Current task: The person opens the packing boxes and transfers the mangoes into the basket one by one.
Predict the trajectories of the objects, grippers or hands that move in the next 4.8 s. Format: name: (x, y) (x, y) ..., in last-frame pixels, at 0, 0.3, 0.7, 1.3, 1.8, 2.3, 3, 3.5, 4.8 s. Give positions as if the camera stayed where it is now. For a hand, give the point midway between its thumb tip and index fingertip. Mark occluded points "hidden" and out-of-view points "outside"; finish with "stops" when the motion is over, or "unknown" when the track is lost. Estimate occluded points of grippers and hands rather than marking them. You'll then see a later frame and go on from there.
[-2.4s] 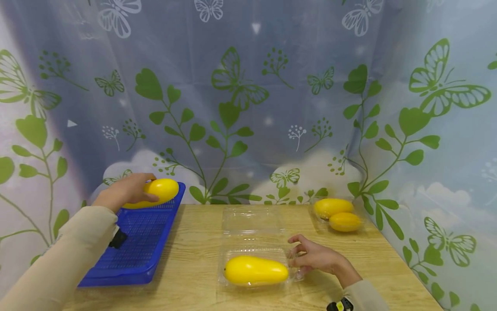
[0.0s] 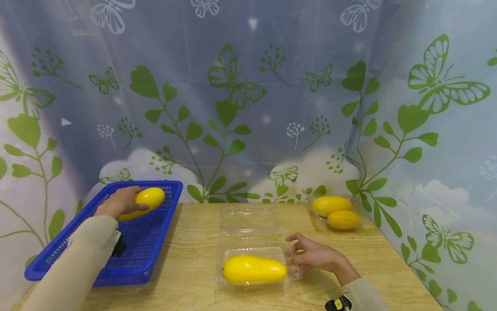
yellow mango: (141, 203) (140, 205) (140, 207) (138, 209) (135, 210) (132, 212) (133, 212) (135, 213) (139, 222)
left hand: (149, 198) (148, 200) (147, 202) (145, 205) (141, 206) (136, 209) (136, 209) (138, 211) (146, 205)

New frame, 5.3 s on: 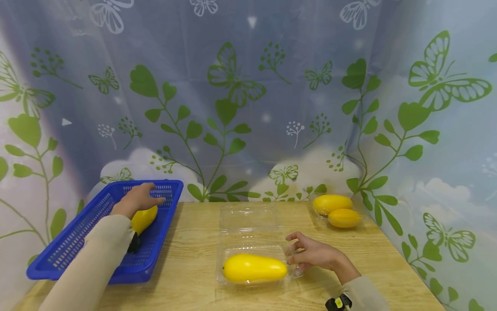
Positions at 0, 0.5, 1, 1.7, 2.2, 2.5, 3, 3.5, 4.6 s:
left hand: (165, 193) (192, 184) (219, 191) (248, 213) (258, 225) (264, 233) (268, 239) (271, 248) (272, 256)

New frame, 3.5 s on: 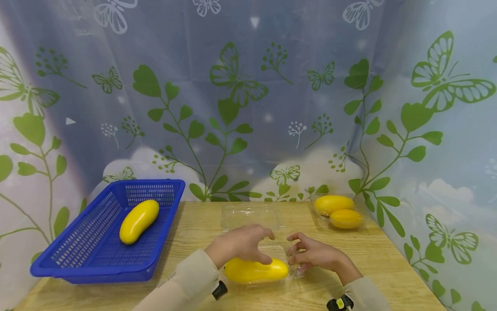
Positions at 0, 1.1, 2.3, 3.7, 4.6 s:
left hand: (273, 248) (274, 256) (272, 262) (274, 259) (275, 256)

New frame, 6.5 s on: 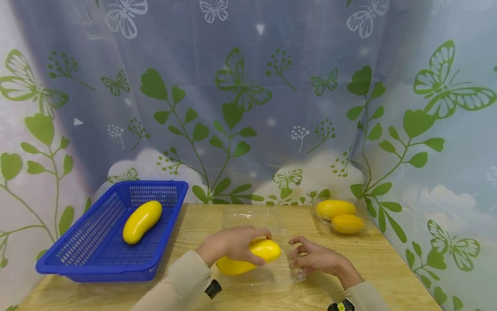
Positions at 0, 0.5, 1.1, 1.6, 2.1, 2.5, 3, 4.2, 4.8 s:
yellow mango: (248, 257) (245, 256) (242, 252) (235, 248) (228, 246) (224, 242) (214, 231) (186, 217) (173, 214)
left hand: (268, 248) (266, 246) (262, 243) (256, 238) (249, 234) (245, 230) (235, 218) (210, 204) (198, 199)

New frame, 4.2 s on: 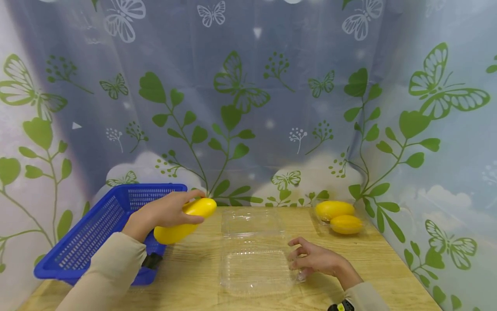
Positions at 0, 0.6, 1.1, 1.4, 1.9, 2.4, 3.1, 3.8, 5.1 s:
yellow mango: (185, 219) (172, 217) (163, 215) (158, 214) (154, 214) (152, 213) (149, 215) (150, 219) (157, 223)
left hand: (209, 206) (197, 201) (188, 199) (184, 199) (179, 200) (177, 198) (171, 199) (169, 202) (170, 209)

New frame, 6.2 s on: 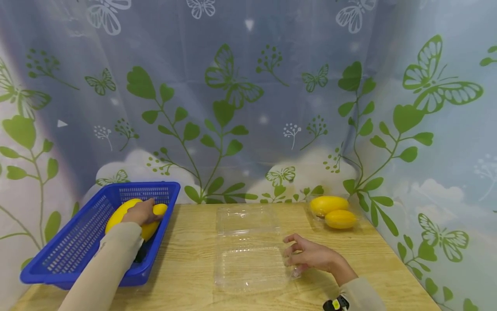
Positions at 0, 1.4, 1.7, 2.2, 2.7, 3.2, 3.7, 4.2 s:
left hand: (163, 209) (160, 206) (159, 207) (162, 208) (183, 211) (202, 228) (212, 241) (217, 250)

